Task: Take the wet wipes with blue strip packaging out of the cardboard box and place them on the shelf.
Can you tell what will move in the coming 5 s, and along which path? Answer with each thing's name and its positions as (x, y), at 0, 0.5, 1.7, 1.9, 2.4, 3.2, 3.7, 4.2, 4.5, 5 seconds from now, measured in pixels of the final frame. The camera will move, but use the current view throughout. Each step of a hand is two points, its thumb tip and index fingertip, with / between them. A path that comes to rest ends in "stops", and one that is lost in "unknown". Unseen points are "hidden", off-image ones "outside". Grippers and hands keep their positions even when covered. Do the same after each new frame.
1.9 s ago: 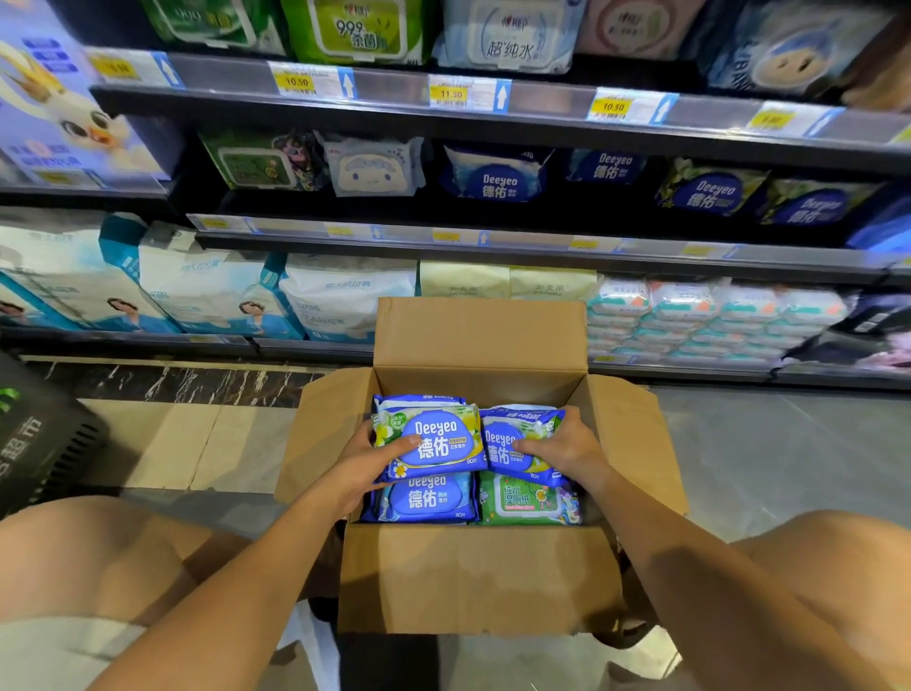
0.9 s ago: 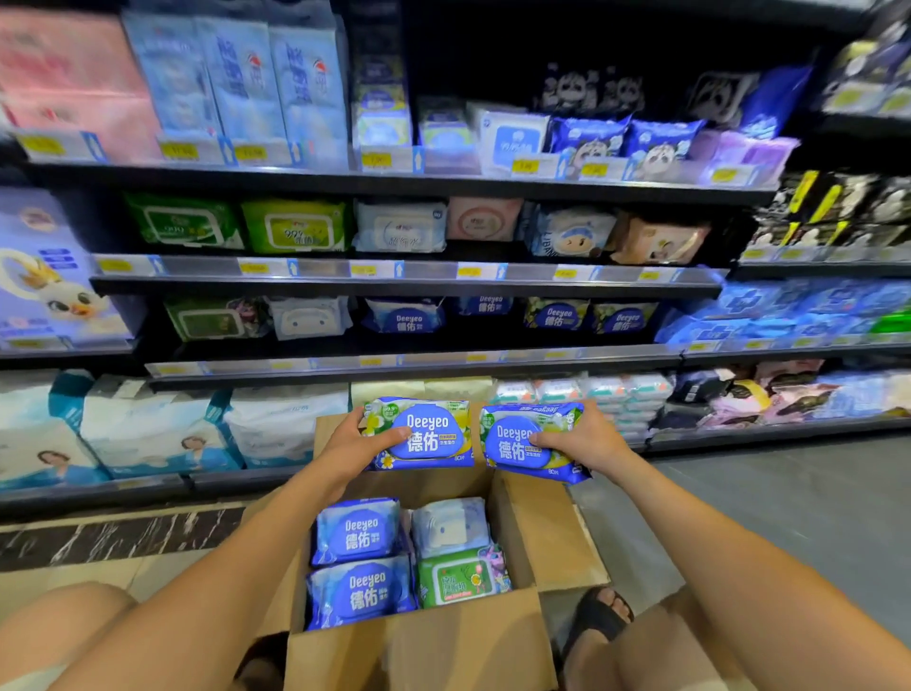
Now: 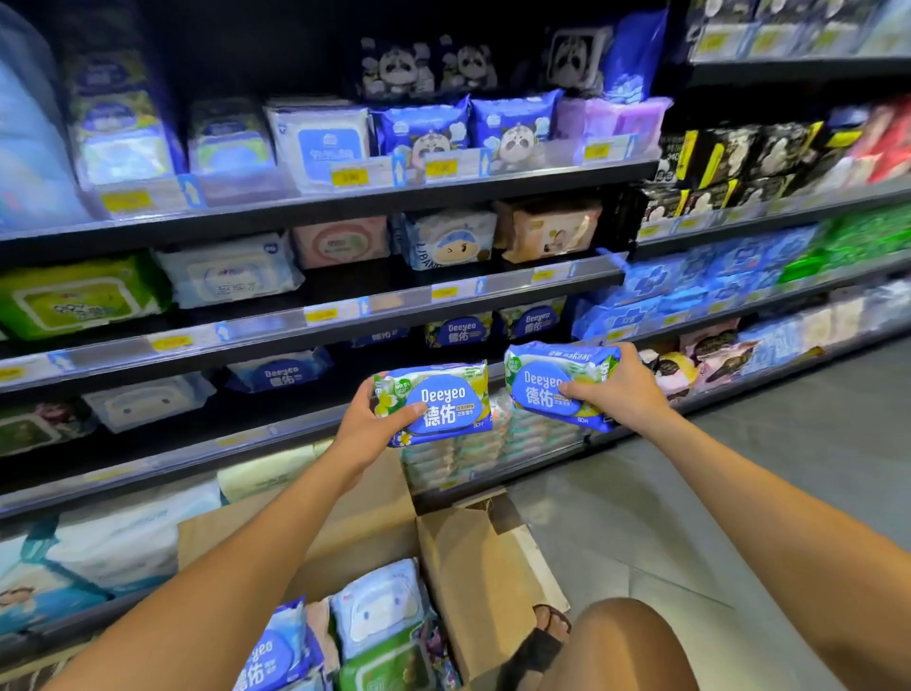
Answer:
blue Deeyeo wipes pack with green-yellow floral print: (434, 403) (455, 378) (450, 376) (452, 378) (454, 378) (466, 372) (465, 349) (463, 340) (467, 346) (477, 349)
blue Deeyeo wipes pack with green-yellow floral print: (561, 383) (552, 334) stops
left hand: (424, 407)/(400, 383) (442, 385)/(423, 366) (438, 382)/(422, 368) (447, 381)/(422, 369) (447, 381)/(422, 370) (454, 377)/(426, 371) (452, 354)/(438, 357) (446, 349)/(432, 350) (444, 356)/(431, 366) (451, 364)/(433, 341)
right hand: (559, 385)/(604, 356) (550, 345)/(590, 317) (556, 338)/(583, 322) (544, 355)/(572, 326) (534, 362)/(546, 350) (505, 373)/(497, 374) (494, 356)/(499, 347) (491, 347)/(501, 329) (493, 364)/(503, 337) (504, 368)/(515, 339)

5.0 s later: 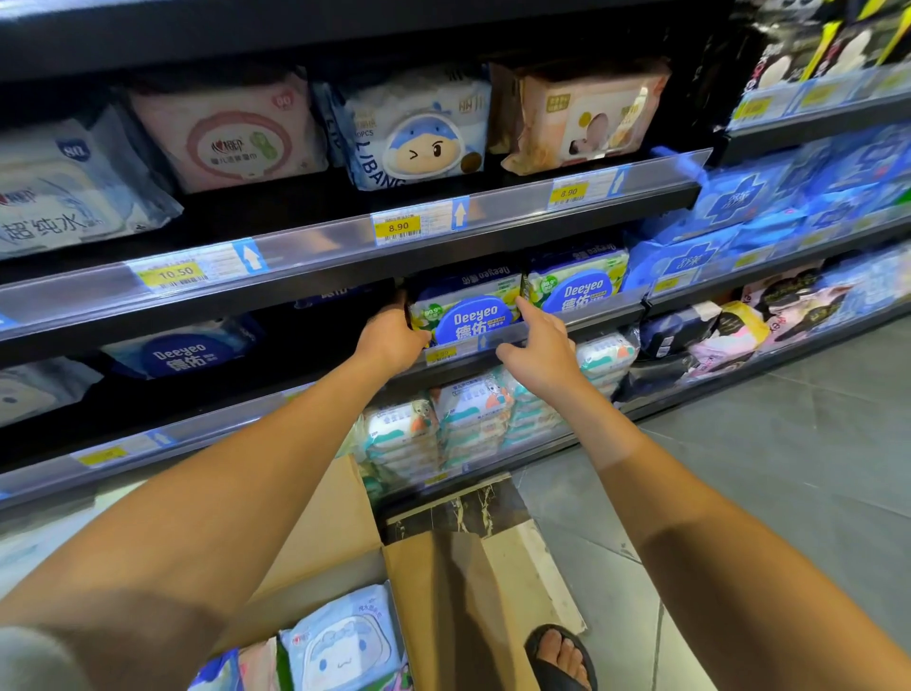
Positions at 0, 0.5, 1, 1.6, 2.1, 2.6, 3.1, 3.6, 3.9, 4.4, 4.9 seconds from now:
blue Deeyeo wipes pack with light blue stripe: (218, 674) (218, 674) (218, 674) (218, 674) (218, 674) (218, 674) (218, 674) outside outside outside outside
left hand: (428, 334)/(404, 300) (414, 392)/(392, 327) (266, 578)/(249, 480) outside outside outside outside outside outside outside outside
right hand: (504, 344)/(521, 297) (474, 386)/(496, 333) (350, 557)/(369, 454) outside/(223, 676) outside outside outside outside outside outside outside

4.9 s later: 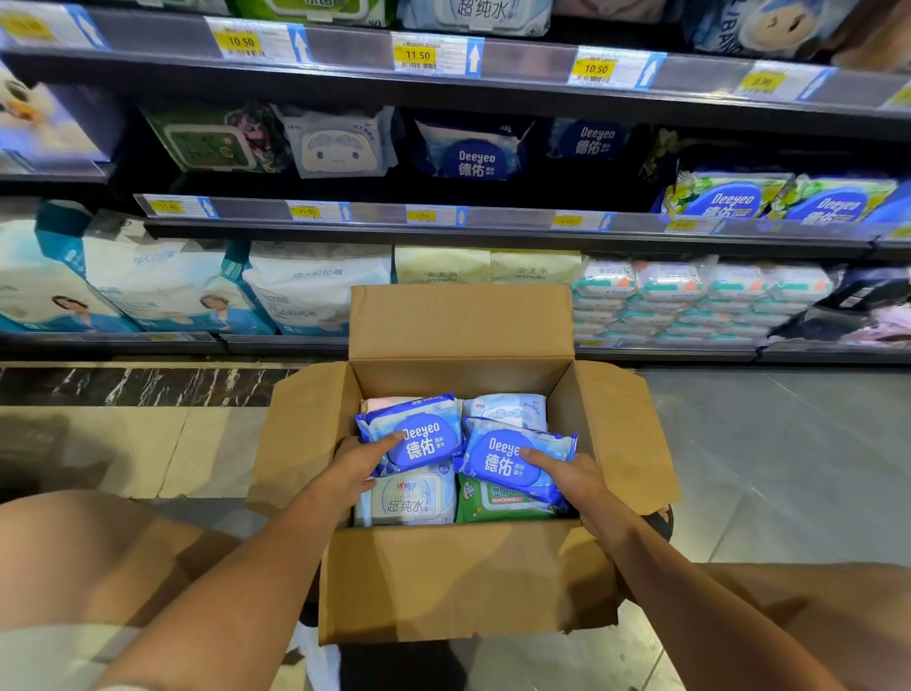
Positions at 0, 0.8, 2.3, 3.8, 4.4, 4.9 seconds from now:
blue Deeyeo wipes pack with light blue stripe: (515, 459) (516, 457) (590, 312) (601, 173) stops
blue Deeyeo wipes pack with light blue stripe: (411, 433) (420, 434) (411, 302) (440, 287) stops
left hand: (407, 437)/(386, 445) (425, 433)/(409, 443) (406, 316)/(389, 303) (449, 270)/(429, 258) (444, 268)/(429, 253) (442, 265)/(429, 252)
right hand: (520, 452)/(533, 461) (522, 448)/(530, 460) (600, 312)/(619, 318) (619, 176)/(657, 183) (578, 230)/(595, 224) (562, 200)/(580, 204)

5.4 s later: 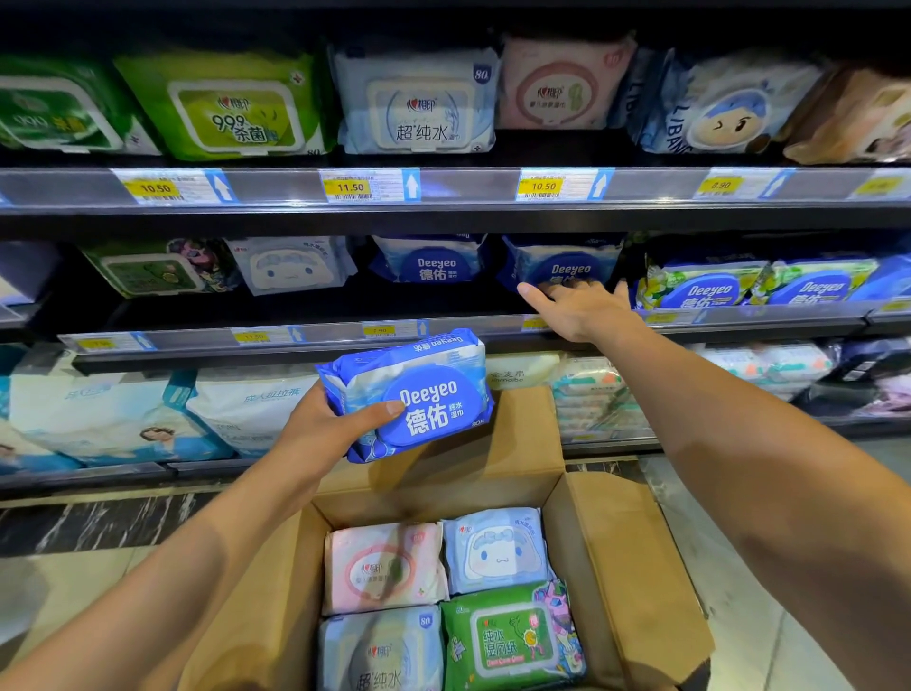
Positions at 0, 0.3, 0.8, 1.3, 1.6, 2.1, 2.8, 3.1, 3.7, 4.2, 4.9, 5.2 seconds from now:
blue Deeyeo wipes pack with light blue stripe: (410, 393) (409, 394) (413, 401) (482, 368) (559, 301) (577, 277) (580, 287) stops
left hand: (399, 406)/(386, 383) (398, 405)/(384, 386) (405, 417)/(385, 391) (478, 387)/(449, 347) (548, 318)/(505, 280) (556, 289)/(524, 280) (548, 313)/(515, 293) (552, 278)/(537, 286) (549, 318)/(541, 305) (534, 319)/(553, 286) (533, 323)/(553, 290) (539, 340)/(556, 292)
right hand: (525, 284)/(545, 283) (522, 282)/(547, 280) (538, 320)/(558, 289) (574, 339)/(553, 357) (603, 335)/(595, 307) (606, 312)/(610, 288) (600, 326)/(644, 282) (610, 305)/(648, 260) (604, 340)/(623, 292) (594, 326)/(616, 277) (601, 336)/(626, 290) (601, 343)/(624, 295)

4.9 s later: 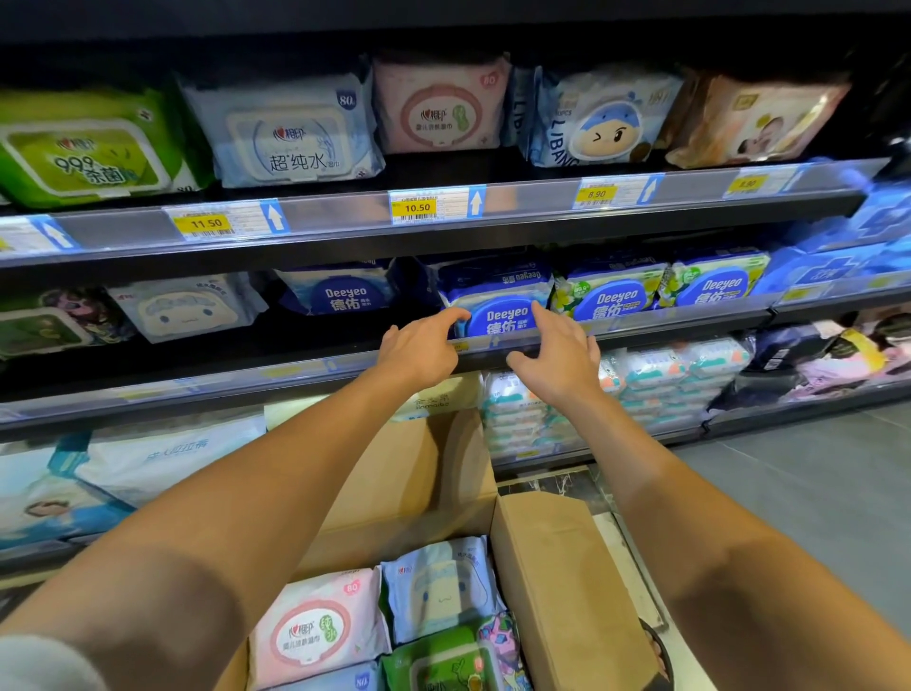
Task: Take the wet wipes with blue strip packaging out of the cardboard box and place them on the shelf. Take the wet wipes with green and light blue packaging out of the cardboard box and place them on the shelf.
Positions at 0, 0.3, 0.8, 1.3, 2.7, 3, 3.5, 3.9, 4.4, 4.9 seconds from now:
green wipes pack with white-rimmed lid: (455, 661) (455, 661) (455, 661) (455, 661) (446, 671) (427, 655) (380, 659) (332, 628) (262, 613) (244, 625)
left hand: (443, 346)/(463, 310) (450, 363)/(464, 312) (372, 484)/(389, 410) outside/(288, 597) outside/(325, 637) (357, 672)/(323, 642) outside/(351, 672) (284, 681)/(289, 641) (201, 660)/(189, 617) (200, 652)/(188, 621)
right hand: (512, 352)/(535, 304) (513, 360)/(533, 308) (476, 468)/(487, 385) (442, 658)/(435, 549) outside/(427, 622) outside/(408, 605) outside/(351, 612) outside/(295, 586) (389, 628)/(399, 503) (432, 615)/(466, 563)

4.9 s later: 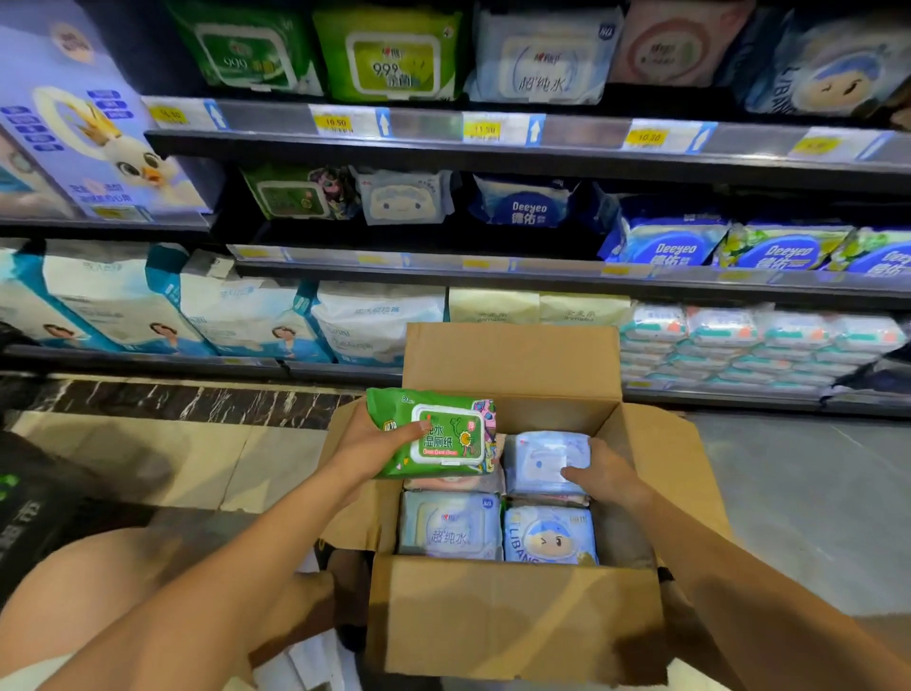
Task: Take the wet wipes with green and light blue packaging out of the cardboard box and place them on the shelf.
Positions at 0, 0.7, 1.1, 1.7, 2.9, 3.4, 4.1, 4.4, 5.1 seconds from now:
green wipes pack with white-rimmed lid: (433, 433) (439, 431) (435, 432) (426, 420) (257, 337) (240, 296) (245, 278) stops
light blue wipes pack with white cartoon lid: (548, 464) (547, 463) (539, 467) (547, 461) (460, 290) (412, 237) (398, 213) (396, 217) (389, 225)
left hand: (429, 430)/(419, 411) (430, 434)/(419, 414) (430, 431)/(409, 411) (425, 417)/(401, 396) (266, 324)/(226, 310) (247, 289)/(208, 284) (251, 274)/(212, 268) stops
right hand: (556, 470)/(582, 446) (551, 458)/(567, 466) (523, 457)/(559, 464) (540, 463)/(588, 441) (447, 293)/(499, 265) (413, 237)/(442, 226) (398, 207)/(446, 211) (400, 212)/(457, 211) (404, 240)/(438, 239)

